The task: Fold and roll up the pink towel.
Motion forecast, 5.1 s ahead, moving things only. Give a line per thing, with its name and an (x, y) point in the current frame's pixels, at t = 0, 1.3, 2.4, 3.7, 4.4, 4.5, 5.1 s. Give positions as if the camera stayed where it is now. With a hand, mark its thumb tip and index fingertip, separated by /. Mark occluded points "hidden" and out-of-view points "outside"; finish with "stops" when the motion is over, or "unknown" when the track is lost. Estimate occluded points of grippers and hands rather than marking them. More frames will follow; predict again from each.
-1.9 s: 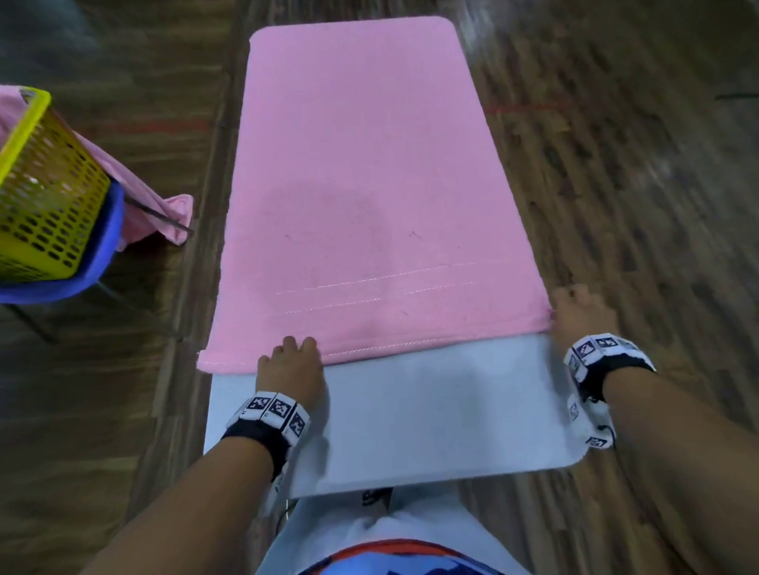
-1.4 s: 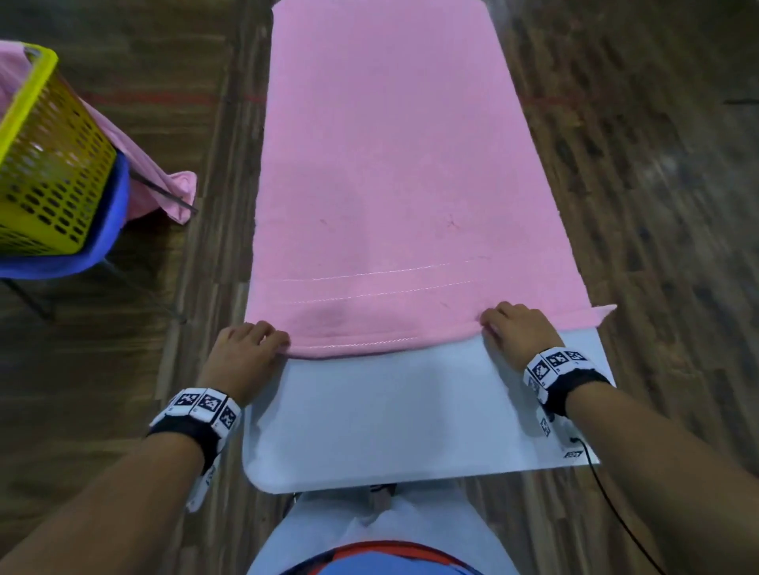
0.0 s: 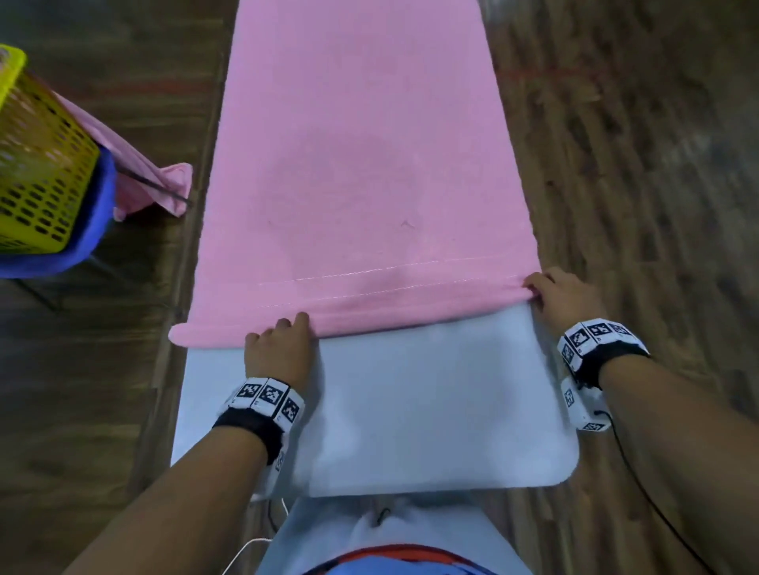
pink towel: (363, 178) (344, 154) (363, 166) (347, 162) (340, 168) (340, 169) (344, 162)
left hand: (304, 346)/(300, 329) (194, 308)/(193, 299) (234, 322)/(230, 312) (243, 342)/(247, 332) (221, 327)/(226, 308) (231, 347)/(235, 326) (243, 316)/(241, 313)
right hand: (540, 305)/(532, 291) (475, 305)/(479, 287) (475, 299)/(480, 288) (451, 315)/(461, 296) (466, 301)/(473, 291) (459, 314)/(469, 304) (456, 292)/(460, 288)

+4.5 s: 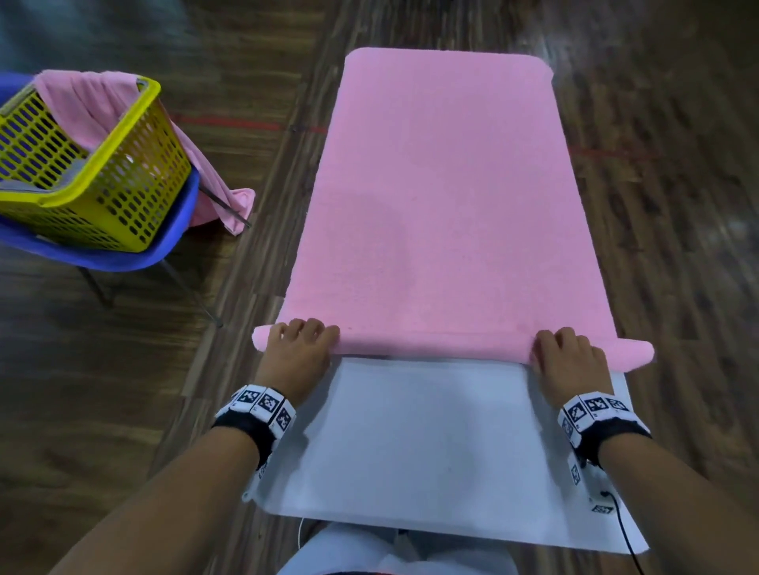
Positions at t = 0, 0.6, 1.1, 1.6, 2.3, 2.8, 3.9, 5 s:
pink towel: (448, 213) (449, 208) (448, 210) (445, 215) (440, 214) (440, 204) (439, 229) (440, 226)
left hand: (321, 361)/(327, 341) (334, 333)/(329, 330) (328, 358)/(335, 339) (328, 335)/(330, 320) (341, 319)/(343, 305) (343, 317)/(339, 312) (341, 331)/(341, 320) (338, 327)/(339, 314)
right hand: (540, 360)/(551, 352) (536, 339)/(538, 336) (531, 367)/(536, 346) (535, 348)/(542, 340) (544, 337)/(549, 331) (540, 340)/(544, 336) (529, 350)/(538, 344) (535, 346)/(536, 337)

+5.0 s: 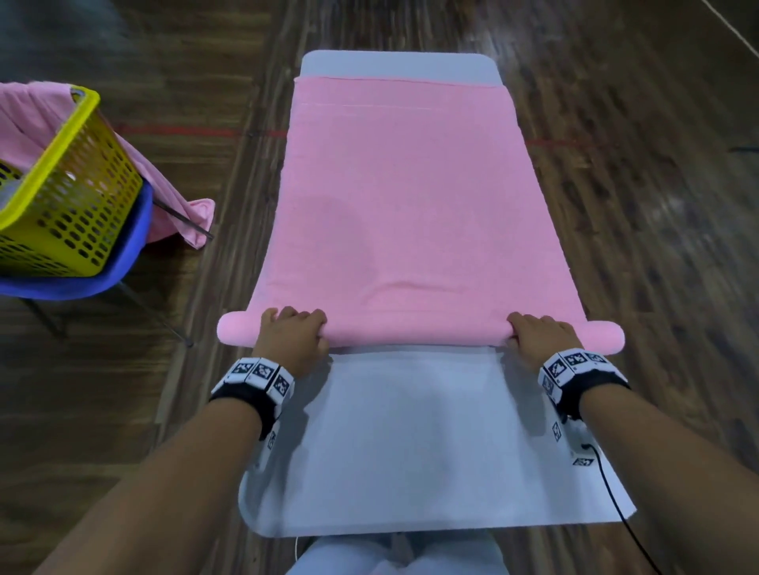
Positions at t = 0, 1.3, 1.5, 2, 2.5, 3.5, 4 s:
pink towel: (412, 225) (421, 234) (425, 233) (429, 254) (428, 261) (422, 265) (418, 272)
left hand: (318, 337)/(318, 323) (318, 337)/(327, 309) (326, 329)/(320, 319) (338, 380)/(328, 357) (331, 336)/(330, 308) (330, 363)/(332, 334) (333, 374)/(335, 341)
right hand: (513, 335)/(513, 326) (517, 338)/(510, 317) (517, 323)/(514, 312) (512, 336)/(516, 328) (522, 318)/(523, 310) (509, 358)/(512, 327) (494, 347)/(507, 329)

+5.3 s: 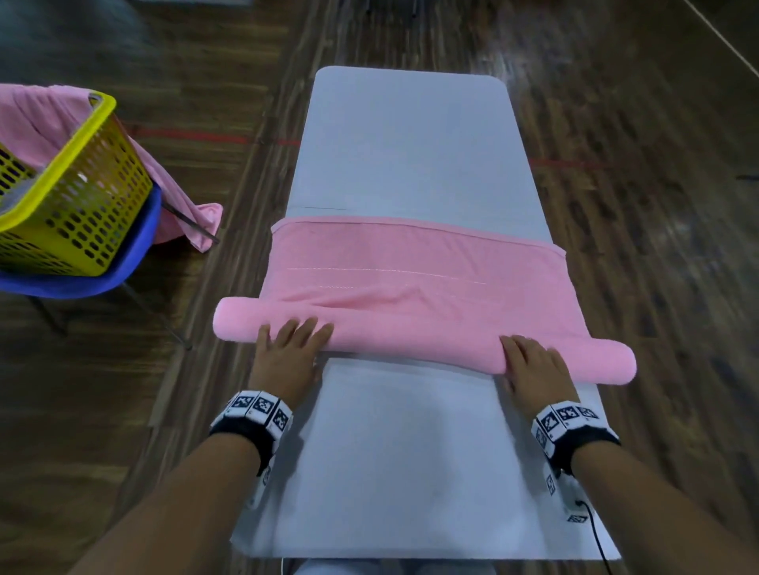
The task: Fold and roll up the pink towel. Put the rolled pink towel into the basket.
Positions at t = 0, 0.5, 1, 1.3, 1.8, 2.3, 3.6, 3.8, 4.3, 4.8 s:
pink towel: (422, 303) (420, 333) (418, 333) (422, 340) (420, 302) (424, 291) (410, 257) (456, 203) outside hidden
left hand: (319, 364)/(326, 327) (306, 328)/(313, 309) (323, 336)/(323, 318) (334, 378)/(327, 345) (324, 316)/(319, 288) (311, 295)/(315, 266) (302, 151)/(251, 127) (381, 24)/outside unknown
right hand: (500, 376)/(505, 343) (514, 352)/(520, 338) (510, 355)/(519, 342) (498, 400)/(516, 358) (518, 330)/(526, 308) (509, 306)/(516, 284) (518, 178)/(538, 173) (555, 96)/(597, 60) outside unknown

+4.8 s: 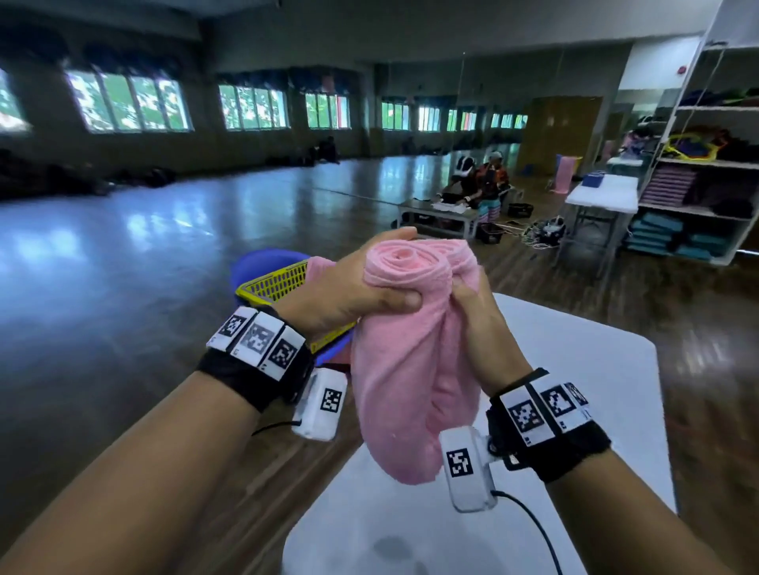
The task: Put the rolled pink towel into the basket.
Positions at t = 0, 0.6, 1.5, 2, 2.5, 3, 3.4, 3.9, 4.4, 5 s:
pink towel: (413, 356) (278, 287) (259, 305) (280, 295) (293, 325) (287, 346) (288, 347) (301, 346) stops
pink towel: (318, 268) (318, 268) (318, 268) (318, 268) (318, 268) (318, 268) (318, 268) (318, 268) (329, 275) (326, 252)
left hand: (418, 308)/(415, 238) (244, 229)/(227, 206) (198, 272)/(207, 237) (231, 262)/(235, 247) (256, 276)/(269, 267) (257, 288)/(274, 286) (268, 286)/(276, 285) (286, 269)/(289, 269) (309, 283)/(309, 286) (315, 248)/(321, 247)
right hand: (449, 275)/(436, 255) (300, 305)/(312, 295) (275, 284)/(286, 286) (293, 267)/(297, 262) (298, 286)/(310, 292) (292, 294)/(308, 301) (296, 288)/(309, 292) (314, 276)/(324, 283) (337, 283)/(341, 289) (343, 243)/(344, 237)

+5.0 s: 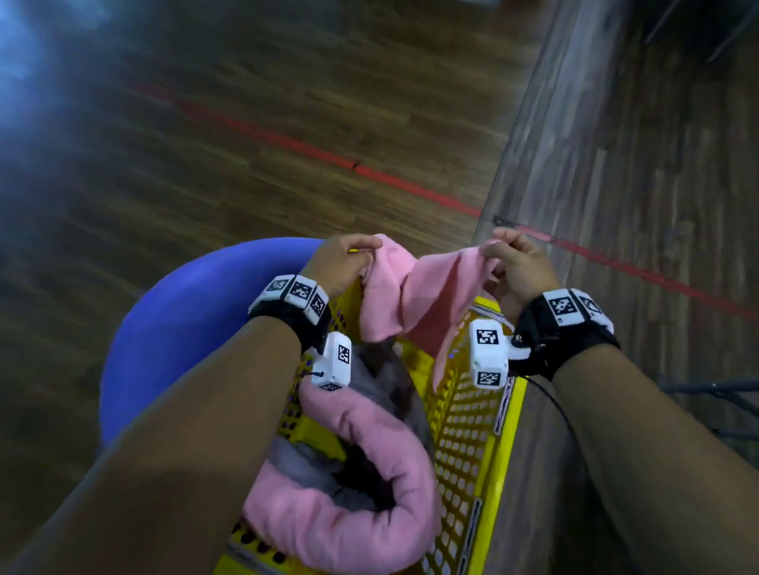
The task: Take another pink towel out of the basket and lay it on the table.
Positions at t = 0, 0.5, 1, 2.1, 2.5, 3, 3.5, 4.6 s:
pink towel: (425, 294) (421, 205) (495, 180) outside outside outside outside outside
left hand: (366, 260)/(383, 247) (416, 81)/(444, 31) outside unknown
right hand: (479, 254)/(491, 238) (398, 229)/(423, 203) (723, 114)/(741, 73) unknown

